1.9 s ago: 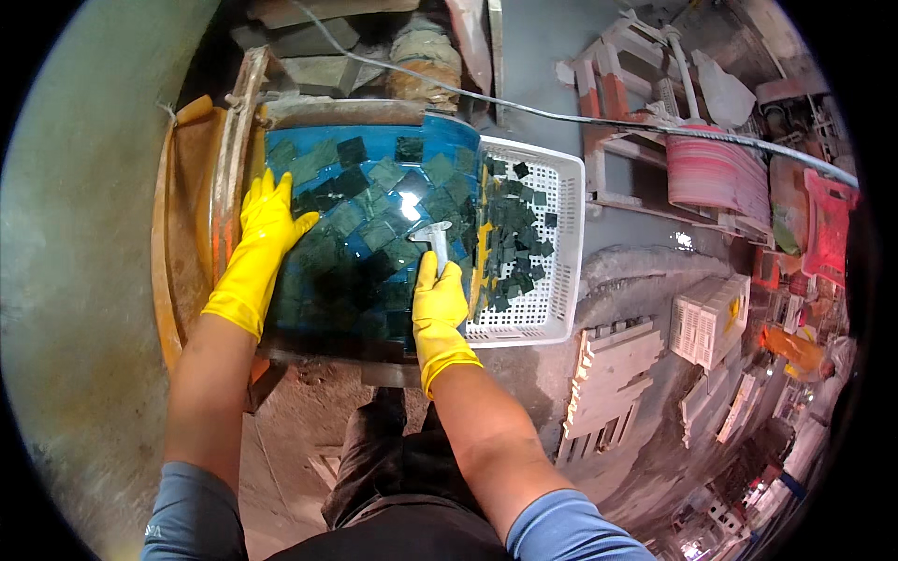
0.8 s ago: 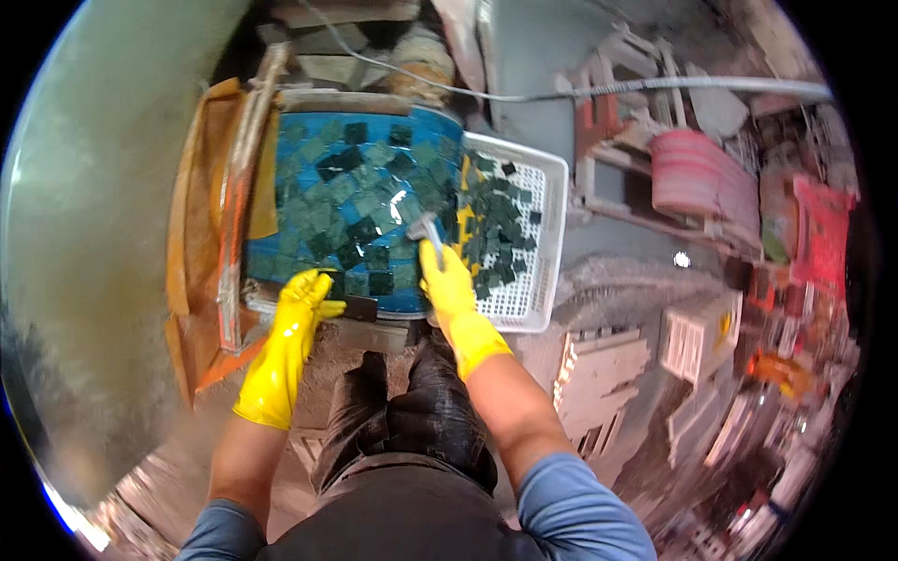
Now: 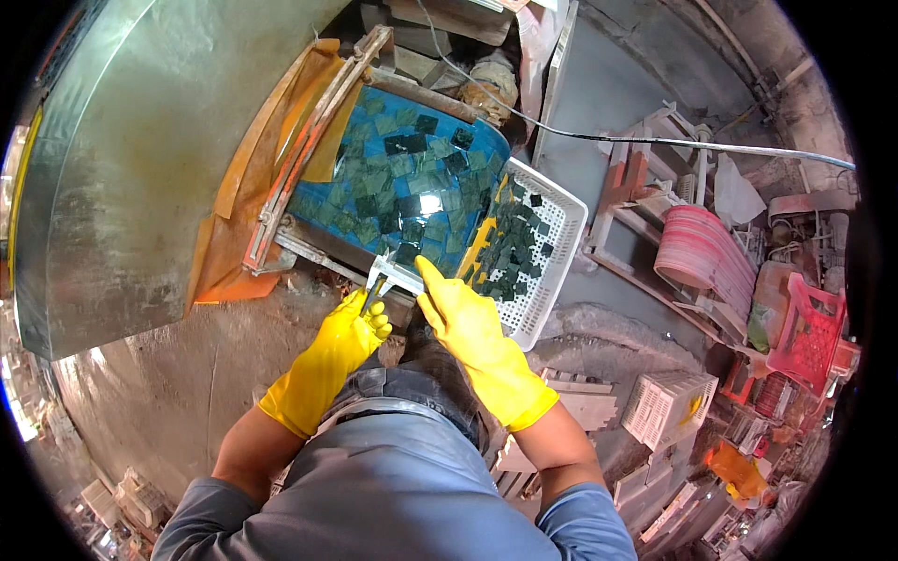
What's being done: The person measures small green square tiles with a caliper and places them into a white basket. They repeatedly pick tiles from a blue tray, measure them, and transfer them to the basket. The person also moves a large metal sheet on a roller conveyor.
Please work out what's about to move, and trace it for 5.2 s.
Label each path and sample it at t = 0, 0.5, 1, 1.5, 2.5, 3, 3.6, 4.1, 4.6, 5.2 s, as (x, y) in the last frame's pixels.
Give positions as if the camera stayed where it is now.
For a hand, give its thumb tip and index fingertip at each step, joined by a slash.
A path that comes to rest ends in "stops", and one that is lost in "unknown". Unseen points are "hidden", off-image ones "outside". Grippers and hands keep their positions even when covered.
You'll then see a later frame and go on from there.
silver caliper: (398, 275) (394, 291) (398, 303) (404, 300) (401, 303) (401, 304) (399, 318) (409, 314) stops
small green square tile: (372, 296) (371, 303) (378, 312) (383, 308) (382, 310) (382, 311) (380, 317) stops
left hand: (352, 292)/(366, 289) (353, 298)/(369, 300) (376, 324)/(384, 295) (390, 324)/(394, 295) (387, 323)/(393, 300) (385, 324)/(392, 304) (385, 332)/(389, 310) (393, 352)/(398, 300) stops
right hand: (423, 300)/(424, 260) (417, 309)/(414, 272) (422, 318)/(415, 285) (427, 315)/(421, 285) (422, 317)/(418, 288) (421, 318)/(416, 291) (414, 337)/(414, 303) (431, 331)/(428, 302) (427, 327)/(426, 301) (423, 326)/(422, 300)

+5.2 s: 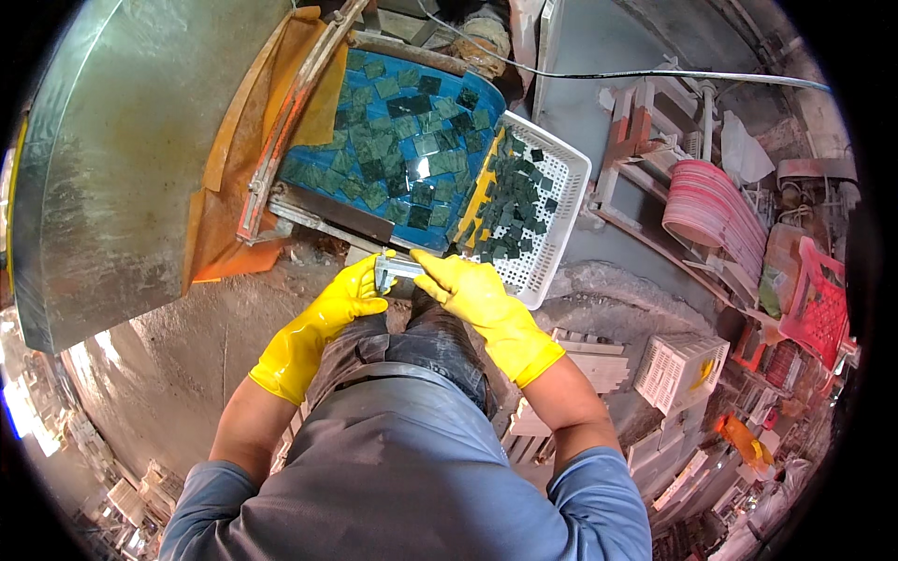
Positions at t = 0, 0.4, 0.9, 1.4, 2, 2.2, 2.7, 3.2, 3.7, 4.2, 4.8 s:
silver caliper: (400, 268) (396, 266) (480, 251) (520, 352) (503, 348) (503, 346) (487, 313) (404, 242) (385, 251) (390, 256) (396, 256)
small green square tile: (380, 278) (378, 277) (351, 234) hidden hidden hidden hidden hidden hidden hidden hidden
small green square tile: hidden hidden hidden hidden hidden hidden (342, 209) (355, 263) (354, 279) (363, 277) (374, 269)
left hand: (387, 311)/(393, 252) (381, 307)/(387, 255) (364, 245)/(354, 221) (341, 174)/(314, 159) (342, 190)/(318, 160) (335, 191)/(317, 162) (335, 204)/(334, 197) (346, 252)/(363, 244) (342, 261)/(358, 254) (348, 263)/(368, 257) (382, 289)/(388, 262)
right hand: (421, 282)/(418, 255) (415, 281)/(414, 253) (484, 275)/(475, 274) (518, 370)/(512, 368) (502, 369)/(497, 366) (503, 367)/(497, 365) (489, 336)/(484, 330) (415, 269)/(426, 229) (409, 274)/(409, 232) (412, 278)/(412, 240) (418, 279)/(418, 243)

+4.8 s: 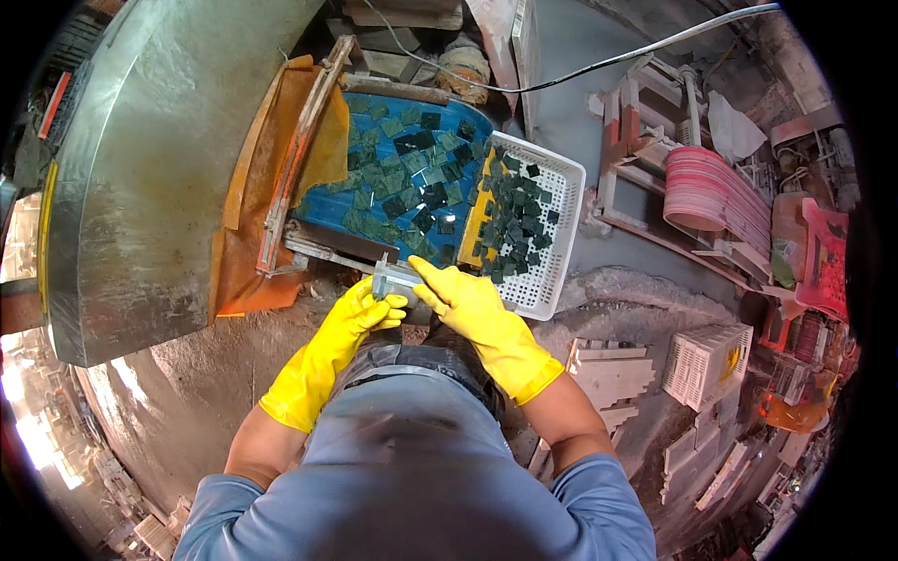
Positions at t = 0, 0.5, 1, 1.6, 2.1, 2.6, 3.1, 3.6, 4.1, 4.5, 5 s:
silver caliper: (398, 275) (401, 276) (402, 275) (492, 270) (528, 405) (513, 412) (512, 405) (506, 394) (504, 390) (500, 386) (499, 383)
small green square tile: (379, 288) (381, 289) (384, 286) (376, 257) hidden hidden hidden hidden hidden hidden hidden
left hand: (386, 304)/(392, 281) (390, 304)/(394, 280) (391, 302)/(395, 280) (387, 264)/(377, 251) (380, 174)/(362, 152) (372, 149)/(361, 123) (368, 157)/(360, 120) (366, 164)/(359, 122) (370, 163)/(361, 126) (376, 157)/(366, 139) (373, 159)/(361, 141)
right hand: (419, 293)/(418, 261) (420, 292)/(416, 261) (422, 290)/(418, 260) (491, 291)/(495, 275) (522, 420)/(522, 416) (504, 423)/(507, 419) (503, 415)/(509, 411) (502, 407)/(505, 402) (498, 404)/(504, 399) (497, 401)/(499, 395) (494, 397)/(499, 391)

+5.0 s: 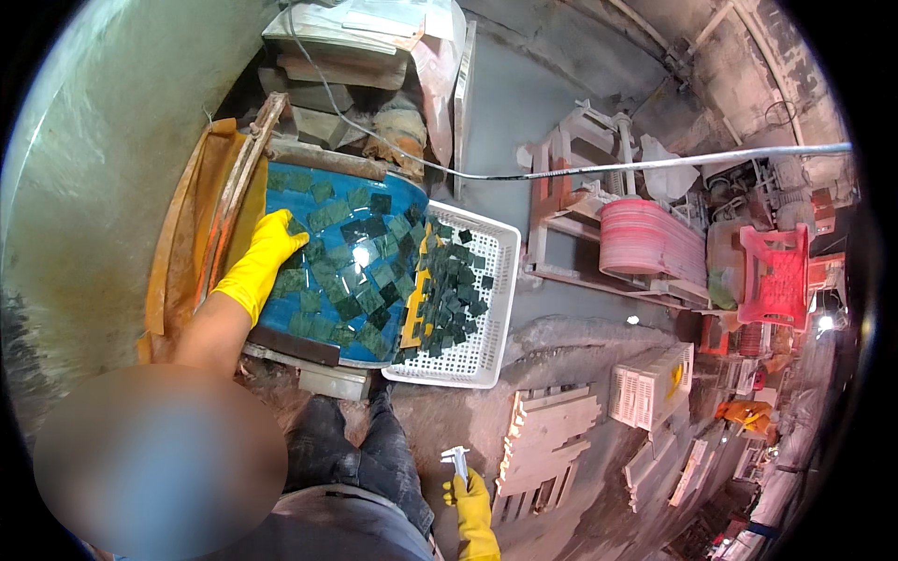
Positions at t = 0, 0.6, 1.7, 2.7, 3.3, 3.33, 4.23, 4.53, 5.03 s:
silver caliper: (459, 461) (418, 374) (372, 396) (368, 389) (432, 351) (442, 354) (486, 447) (443, 379) (380, 367)
small green square tile: (296, 226) (346, 371) (349, 403) (346, 395) (323, 360) (320, 352) hidden hidden hidden
small green square tile: hidden hidden hidden hidden hidden hidden hidden (335, 340) (338, 381)
left hand: (304, 240)/(289, 217) (351, 393)/(352, 347) (359, 427)/(352, 380) (355, 420)/(347, 374) (333, 379)/(325, 348) (329, 367)/(317, 339) (290, 252)/(287, 242) (322, 335)/(336, 328) (328, 379)/(347, 371)
right hand: (457, 476)/(459, 468) (429, 399)/(433, 372) (399, 407)/(392, 376) (393, 400)/(385, 372) (440, 377)/(438, 355) (449, 380)/(447, 359) (486, 462)/(488, 449) (454, 403)/(458, 380) (404, 387)/(402, 352)

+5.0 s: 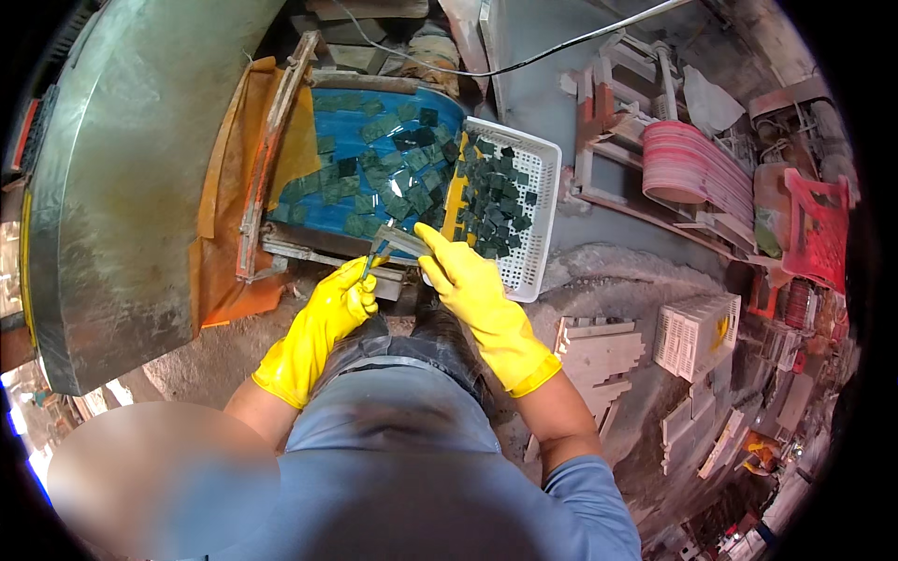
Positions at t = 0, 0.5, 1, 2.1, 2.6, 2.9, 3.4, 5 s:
silver caliper: (403, 241) (390, 248) (388, 251) (388, 252) (473, 281) (518, 320) (401, 204) hidden
small green square tile: (369, 265) (367, 261) (367, 263) (366, 263) (362, 246) hidden hidden hidden
left hand: (359, 262)/(378, 256) (356, 262)/(369, 257) (355, 262)/(366, 259) (358, 265)/(370, 261) (352, 239)/(363, 238) (348, 234)/(347, 227) (319, 362)/(313, 361) (263, 405)/(257, 383)
right hand: (425, 263)/(423, 228) (414, 267)/(412, 231) (410, 267)/(409, 235) (410, 269)/(408, 238) (481, 302)/(482, 286) (519, 337)/(520, 328) (418, 225)/(409, 212) (252, 415)/(256, 423)

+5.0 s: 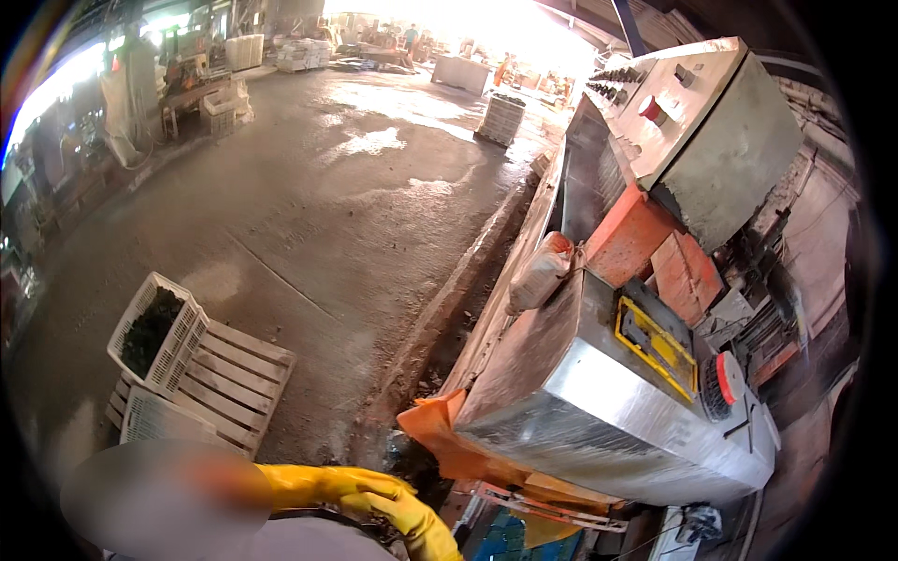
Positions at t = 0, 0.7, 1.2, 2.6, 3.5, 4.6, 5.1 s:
silver caliper: hidden hidden hidden hidden (461, 159) (538, 152) (567, 155)
left hand: (375, 484)/(393, 479) (263, 354)/(262, 354) (278, 284)/(275, 285) (428, 190)/(425, 194) (459, 161)/(456, 162) (533, 153)/(536, 151) (564, 154)/(566, 154)
right hand: (383, 493)/(367, 481) (426, 366)/(438, 366) (515, 290)/(548, 292) (546, 200)/(566, 198) (555, 176)/(561, 180) (558, 173)/(561, 176) (562, 175)/(561, 181)

